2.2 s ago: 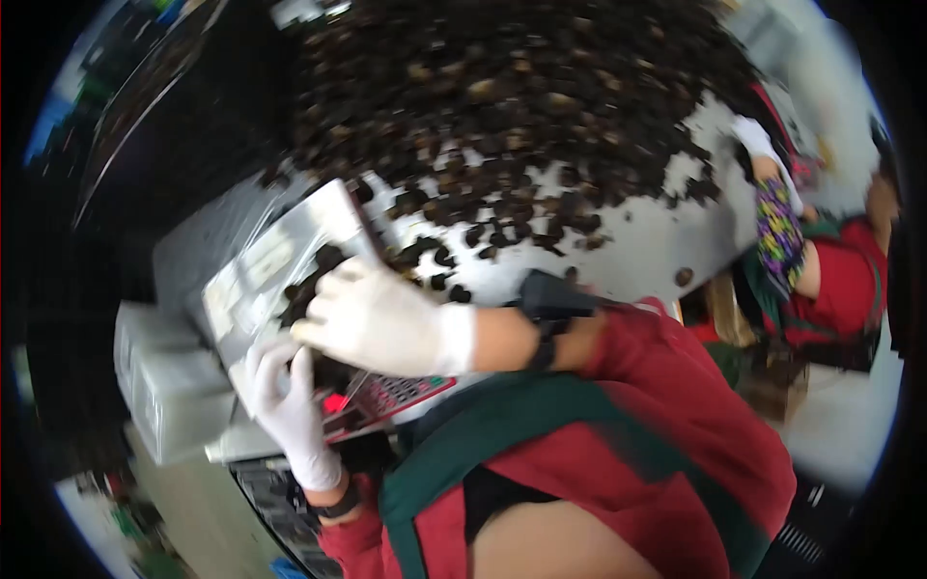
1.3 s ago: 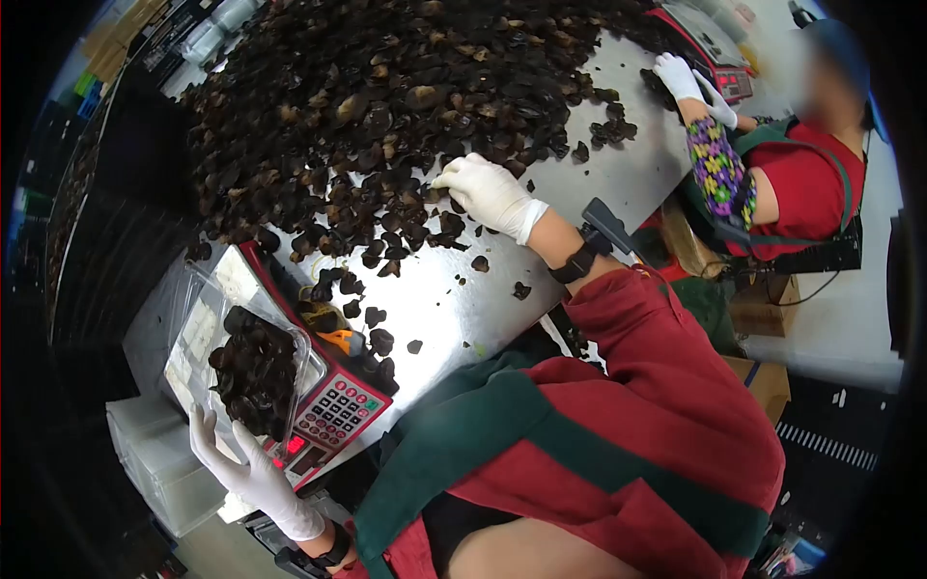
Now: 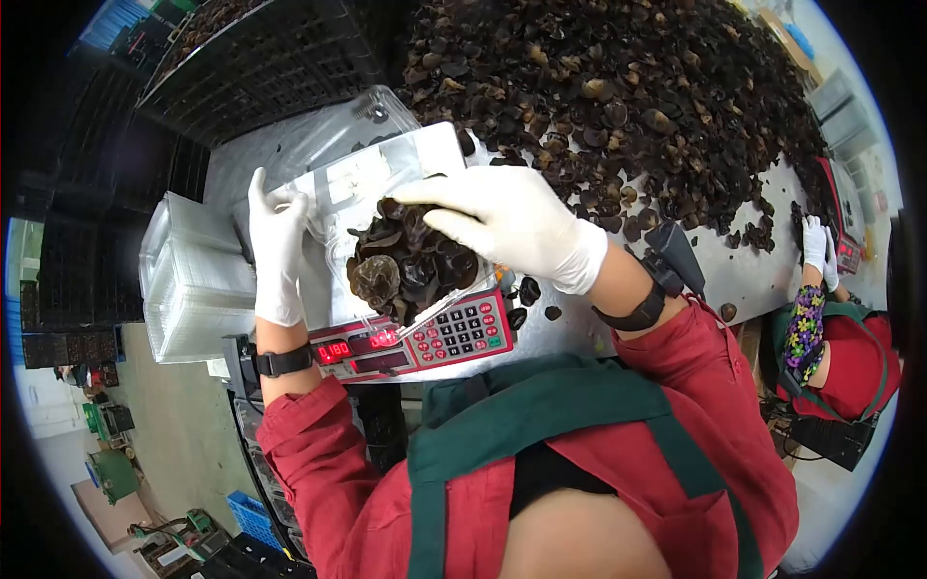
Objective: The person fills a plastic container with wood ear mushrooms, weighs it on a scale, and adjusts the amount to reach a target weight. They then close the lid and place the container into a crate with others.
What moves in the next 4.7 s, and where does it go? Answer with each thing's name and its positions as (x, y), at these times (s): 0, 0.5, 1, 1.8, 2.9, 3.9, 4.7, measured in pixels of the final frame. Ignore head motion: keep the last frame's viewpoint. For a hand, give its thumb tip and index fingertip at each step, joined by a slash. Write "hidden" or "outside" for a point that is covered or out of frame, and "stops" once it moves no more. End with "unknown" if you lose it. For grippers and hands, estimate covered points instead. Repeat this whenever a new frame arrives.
clear plastic clamshell container: (406, 253) (417, 248) (409, 246) (409, 246) (422, 252) (344, 393) hidden
brown wood ear mushroom piece: hidden (556, 235) (567, 267) (582, 316) hidden hidden hidden
left hand: (298, 192)/(260, 171) (356, 349)/(350, 292) (373, 290)/(354, 268) (434, 348)/(439, 327) (333, 333)/(350, 282) (321, 454)/(305, 416) (177, 339)/(161, 315)
right hand: (439, 218)/(416, 200) (523, 202)/(528, 227) (468, 224)/(434, 216) (582, 308)/(580, 303) (542, 220)/(516, 191) (423, 394)/(391, 340) (548, 314)/(522, 289)

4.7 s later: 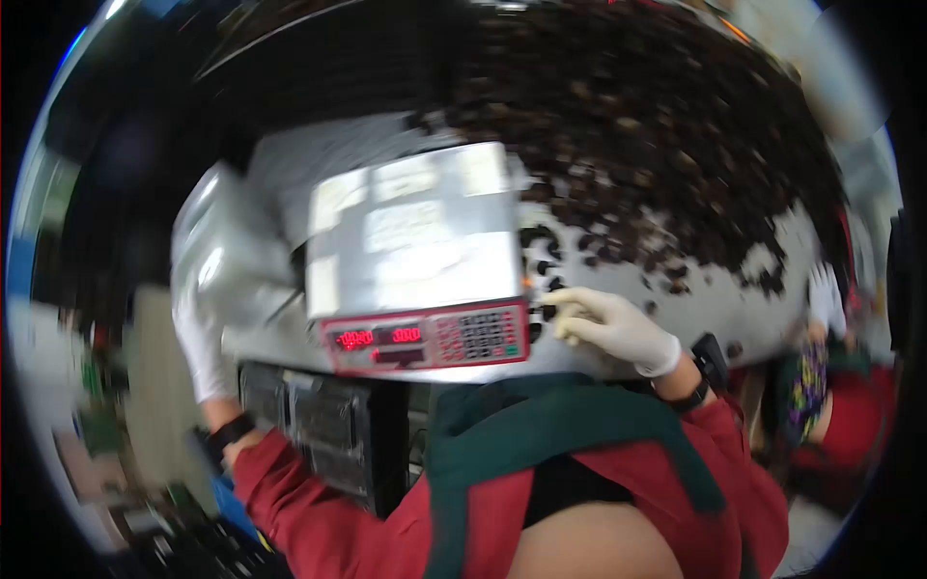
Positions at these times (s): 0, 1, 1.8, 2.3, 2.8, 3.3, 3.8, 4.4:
clear plastic clamshell container: (217, 239) (136, 247) (428, 222) (435, 217) (439, 221) stops
small bunch of wood ear mushrooms: hidden hidden hidden hidden hidden (628, 200) (412, 242) (447, 256)
left hand: (206, 304)/(195, 278) (191, 257)/(184, 251) (441, 299)/(454, 277) (456, 305)/(470, 275) (463, 305)/(475, 275) (430, 308)/(414, 270) (410, 309)/(380, 263) (415, 297)/(385, 256)
right hand: (567, 325)/(546, 301) (630, 220)/(629, 191) (623, 189)/(626, 182) (597, 182)/(608, 180) (582, 247)/(584, 209) (634, 165)/(623, 177) (433, 234)/(435, 239) (546, 185)/(544, 180)

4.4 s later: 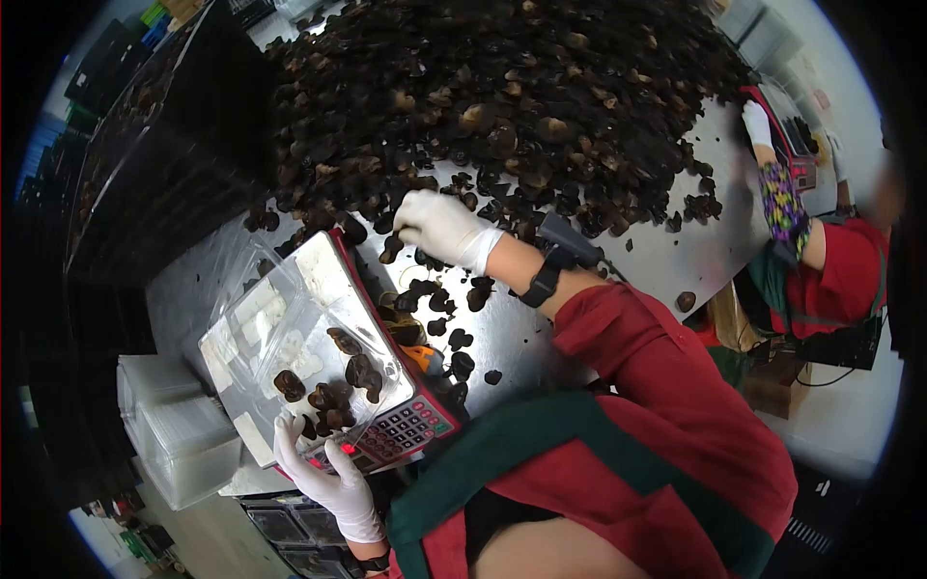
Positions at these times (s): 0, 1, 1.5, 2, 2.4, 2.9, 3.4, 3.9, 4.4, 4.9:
large handful of wood ear mushrooms: hidden (425, 171) (337, 248) (324, 368) stops
few dark wood ear mushroom pieces: hidden hidden hidden hidden hidden hidden hidden (479, 354) (469, 394) hidden
left hand: (321, 439)/(275, 420) (319, 439)/(281, 414) (309, 444)/(258, 421) (318, 434)/(267, 408) (325, 423)/(308, 397) (337, 407)/(335, 396) (334, 405)/(332, 403) (335, 402)/(328, 401) (330, 405)/(323, 390) (313, 415)/(266, 388)
right hand: (403, 237)/(399, 230) (399, 139)/(377, 140) (270, 243)/(254, 250) (265, 342)/(243, 335) (367, 261)/(318, 267) (363, 304)/(338, 306) (485, 345)/(477, 330) (482, 358)/(479, 349) (481, 385)/(475, 382) (330, 402)/(310, 388)

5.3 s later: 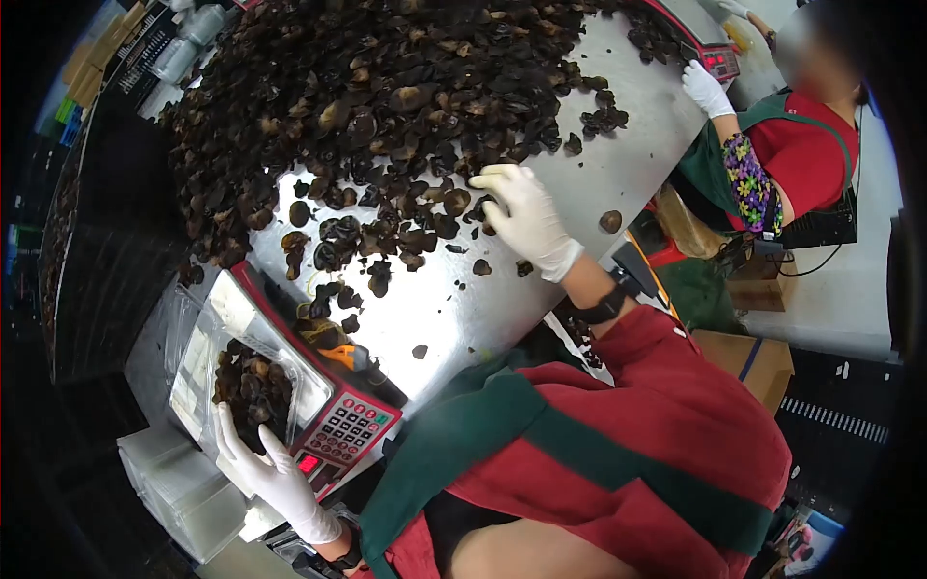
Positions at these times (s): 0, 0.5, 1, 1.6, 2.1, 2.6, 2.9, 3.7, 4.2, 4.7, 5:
small bunch of wood ear mushrooms: hidden hidden (458, 200) (430, 295) (462, 319) (464, 334) (456, 342) (382, 410) hidden hidden hidden
round brown wood ear mushroom: (611, 221) (611, 221) (611, 221) (611, 221) (609, 224) (582, 137) hidden hidden hidden hidden hidden
large wood ear mushroom: hidden hidden hidden hidden hidden hidden hidden (416, 146) (353, 283) (384, 286) (433, 279)
left hand: (256, 426)/(222, 406) (254, 426)/(219, 410) (253, 428)/(219, 410) (398, 275)/(438, 257) (446, 305)/(458, 289) (451, 321)/(459, 304) (440, 329)/(448, 310) (387, 401)/(384, 383) (300, 373)/(259, 337) (370, 305)/(377, 292) (412, 296)/(430, 288)
right hand: (488, 201)/(478, 184) (446, 217)/(429, 203) (457, 200)/(448, 193) (458, 309)/(430, 299) (614, 227)/(613, 201) (588, 133)/(584, 121) (508, 82)/(506, 68) (407, 124)/(390, 134) (327, 263)/(318, 290) (413, 234)/(394, 268) (438, 277)/(409, 252)

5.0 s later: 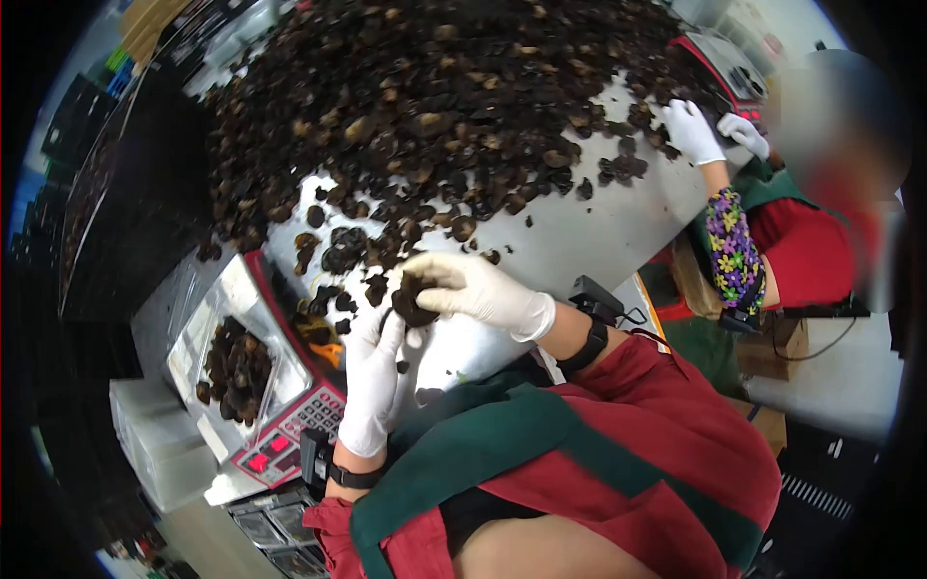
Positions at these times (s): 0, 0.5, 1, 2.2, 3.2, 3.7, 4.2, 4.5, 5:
handful of wood ear mushrooms: hidden hidden hidden (527, 198) hidden hidden (627, 270) (630, 269) (635, 266)
left hand: (395, 312)/(414, 308) (437, 402)/(450, 376) (441, 391)/(439, 377) (420, 406)/(430, 403) (418, 365)/(417, 335) (431, 366)/(426, 337) (447, 361)/(446, 330) (444, 364)/(441, 336) (451, 365)/(451, 334)
right hand: (418, 299)/(398, 272) (600, 281)/(577, 260) (532, 151)/(526, 140) (528, 199)/(511, 165) (624, 266)/(608, 251) (503, 212)/(503, 207) (597, 252)/(591, 245) (471, 206)/(469, 195) (597, 252)/(590, 253)

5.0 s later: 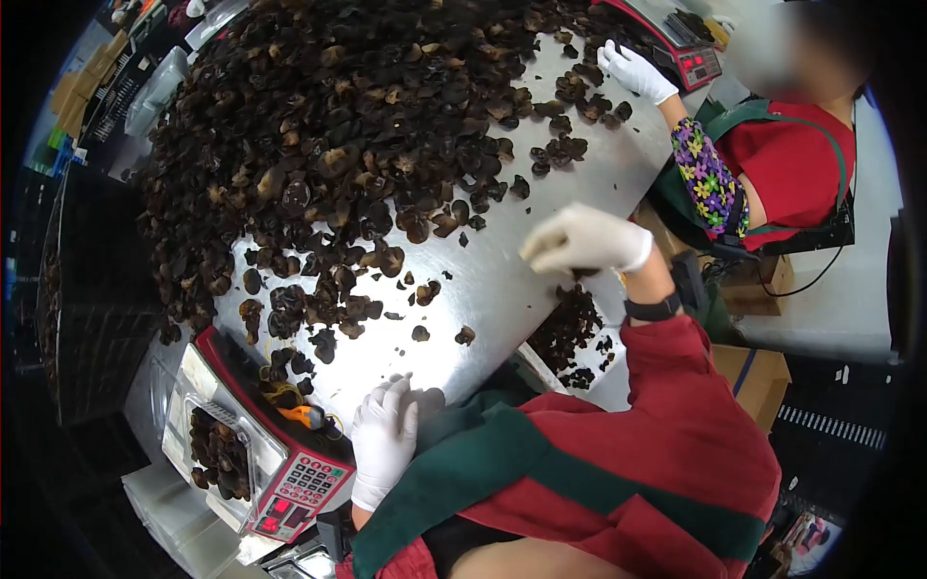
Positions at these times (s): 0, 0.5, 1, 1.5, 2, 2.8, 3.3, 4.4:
handful of wood ear mushrooms: (585, 271) (585, 261) (585, 253) hidden hidden (435, 185) (208, 457) (220, 436)
left hand: (412, 408)/(405, 379) (410, 411)/(402, 381) (418, 406)/(412, 378) (422, 419)/(417, 391) (382, 453)/(374, 430) (360, 479)/(352, 464) (288, 535)/(278, 522) (214, 494)/(185, 471)
right hand: (539, 264)/(532, 265) (411, 172)/(418, 172) (551, 230)/(545, 214) (476, 202)/(475, 184) (392, 259)/(393, 238) (403, 156)/(386, 182) (206, 488)/(185, 474) (321, 227)/(320, 221)

